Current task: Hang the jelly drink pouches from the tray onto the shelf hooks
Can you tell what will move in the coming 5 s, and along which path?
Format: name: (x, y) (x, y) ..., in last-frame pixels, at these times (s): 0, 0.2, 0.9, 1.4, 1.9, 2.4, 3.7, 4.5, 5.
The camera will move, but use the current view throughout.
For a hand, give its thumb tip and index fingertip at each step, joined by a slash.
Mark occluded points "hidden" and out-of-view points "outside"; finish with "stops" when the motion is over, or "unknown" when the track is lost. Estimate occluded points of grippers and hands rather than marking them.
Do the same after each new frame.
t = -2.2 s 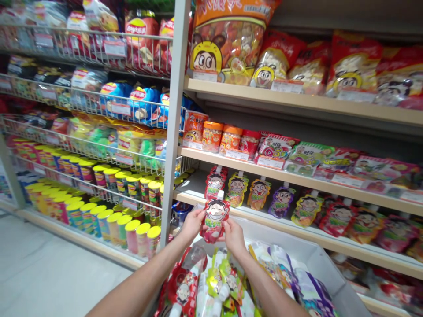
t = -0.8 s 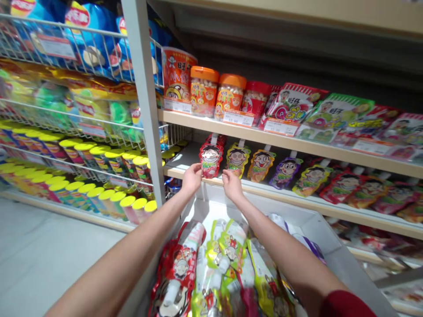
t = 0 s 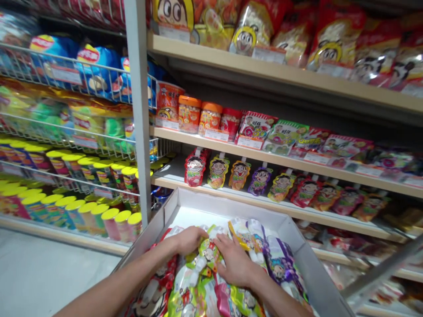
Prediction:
yellow-green jelly drink pouch: (210, 248) (210, 248) (217, 231) (218, 224) (216, 196) (216, 174) stops
yellow-green jelly drink pouch: (195, 262) (195, 262) (195, 262) (195, 262) (195, 262) (195, 262) (201, 252) (209, 235) (212, 228)
left hand: (198, 241)/(210, 244) (196, 245)/(211, 244) (211, 222)/(215, 224) (216, 208)/(218, 213) (207, 198)/(208, 200) (206, 179)/(209, 176) (192, 247)/(205, 241) (203, 238)/(209, 233) (208, 223)/(212, 227)
right hand: (218, 264)/(212, 240) (216, 274)/(212, 240) (227, 231)/(219, 228) (228, 227)/(223, 229) (225, 200)/(222, 202) (222, 178)/(221, 182) (211, 262)/(201, 246) (220, 224)/(213, 228) (222, 219)/(220, 222)

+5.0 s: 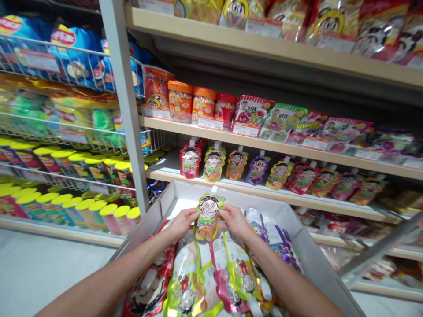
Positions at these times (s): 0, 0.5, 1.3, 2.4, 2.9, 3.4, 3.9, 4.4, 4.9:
yellow-green jelly drink pouch: (208, 217) (208, 208) (211, 167) (214, 163) stops
orange jelly drink pouch: hidden hidden hidden (243, 228) (244, 223) (239, 210) (239, 177) (237, 166) (238, 166)
left hand: (205, 213)/(209, 217) (202, 206)/(205, 210) (203, 168)/(205, 172) unknown
right hand: (219, 209)/(217, 212) (215, 209)/(217, 211) (218, 169)/(219, 171) (258, 233)/(246, 225) (256, 230)/(247, 220) (247, 212)/(243, 212) (250, 175)/(247, 176) (246, 167)/(243, 165) (257, 196)/(253, 188)

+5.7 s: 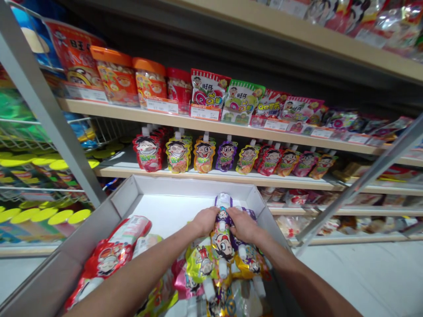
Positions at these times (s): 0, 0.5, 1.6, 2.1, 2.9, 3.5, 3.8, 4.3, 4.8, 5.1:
purple jelly drink pouch: (223, 213) (223, 205) (227, 157) (229, 155) (228, 154) (228, 154) (228, 154) (228, 154) hidden hidden
purple jelly drink pouch: (239, 231) (239, 231) (239, 231) (239, 231) (240, 226) (237, 210) (235, 204) (229, 169) (227, 157) (227, 158)
left hand: (217, 225)/(223, 213) (215, 199)/(221, 198) (218, 158)/(220, 161) (219, 170)/(219, 164) (231, 226)/(239, 225) (229, 215)/(234, 211) (224, 202)/(227, 205) (219, 167)/(222, 170) (217, 158)/(219, 160) (218, 166)/(217, 160)
right hand: (232, 226)/(225, 213) (232, 199)/(225, 199) (234, 157)/(231, 158) (240, 166)/(238, 162) (248, 227)/(238, 221) (247, 202)/(243, 208) (244, 200)/(239, 203) (239, 168)/(235, 168) (234, 158)/(231, 159) (237, 160)/(235, 159)

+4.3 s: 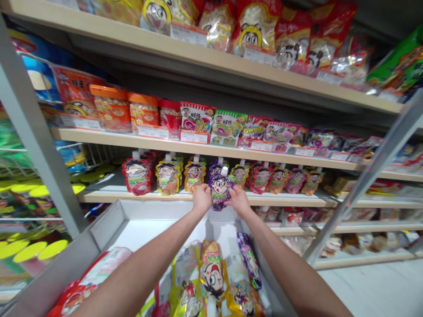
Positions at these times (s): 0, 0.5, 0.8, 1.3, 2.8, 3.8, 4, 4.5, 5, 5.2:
purple jelly drink pouch: (220, 190) (218, 178) (218, 179) (218, 175) (218, 175) hidden hidden hidden hidden hidden
purple jelly drink pouch: (249, 258) (249, 258) (249, 258) (248, 258) (226, 203) (218, 177) stops
orange jelly drink pouch: (212, 271) (212, 271) (212, 271) (212, 271) (212, 271) (212, 271) (212, 271) (212, 269) (212, 271) (214, 261)
left hand: (209, 188)/(213, 191) (209, 179)/(211, 181) (209, 186)/(209, 180) (233, 240)/(237, 231) (222, 206)/(223, 208) unknown
right hand: (229, 189)/(225, 189) (225, 178)/(222, 179) (228, 180)/(226, 179) (244, 243)/(235, 240) (235, 204)/(237, 206) (223, 182)/(225, 183) (225, 182)/(225, 181) (216, 243)/(206, 239) (207, 263)/(203, 267) (217, 246)/(215, 249)

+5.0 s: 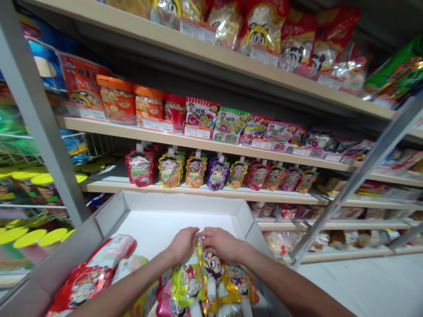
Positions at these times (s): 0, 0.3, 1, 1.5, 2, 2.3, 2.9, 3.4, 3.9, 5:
orange jelly drink pouch: (210, 258) (212, 249) (195, 190) (195, 173) stops
yellow-green jelly drink pouch: (188, 280) (188, 280) (188, 280) (188, 280) (188, 280) (188, 280) (188, 273) (187, 274) (192, 257) (245, 180)
left hand: (197, 238)/(201, 232) (195, 239)/(203, 237) (183, 192)/(186, 195) (187, 177)/(187, 177) (187, 178)/(186, 173) (184, 204)/(186, 195) (173, 268)/(191, 250) (173, 265)/(180, 267) (177, 247)/(177, 252) (232, 190)/(235, 187)
right hand: (206, 251)/(202, 254) (216, 236)/(213, 239) (203, 190)/(203, 191) (201, 175)/(202, 176) (199, 174)/(198, 175) (200, 194)/(200, 186) (204, 272)/(192, 254) (207, 278)/(193, 254) (205, 256)/(194, 248) (252, 187)/(254, 189)

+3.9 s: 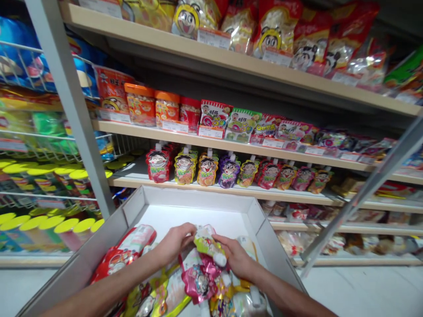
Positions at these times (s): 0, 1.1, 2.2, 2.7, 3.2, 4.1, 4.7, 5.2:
yellow-green jelly drink pouch: (209, 245) (256, 177) (250, 170) (250, 171) (250, 171) (250, 171) hidden hidden
orange jelly drink pouch: (246, 249) (246, 249) (246, 249) (250, 256) (247, 255) (246, 221) (253, 177) (251, 171)
left hand: (195, 235)/(195, 239) (244, 186)/(247, 183) (250, 180)/(243, 176) (234, 240)/(240, 234) (238, 254)/(243, 251) (235, 218)/(236, 225) (242, 178)/(244, 183) (243, 176)/(244, 176)
right hand: (220, 244)/(209, 238) (264, 183)/(266, 186) (254, 176)/(253, 175) (251, 240)/(241, 235) (254, 258)/(244, 242) (252, 220)/(249, 221) (260, 178)/(255, 178) unknown

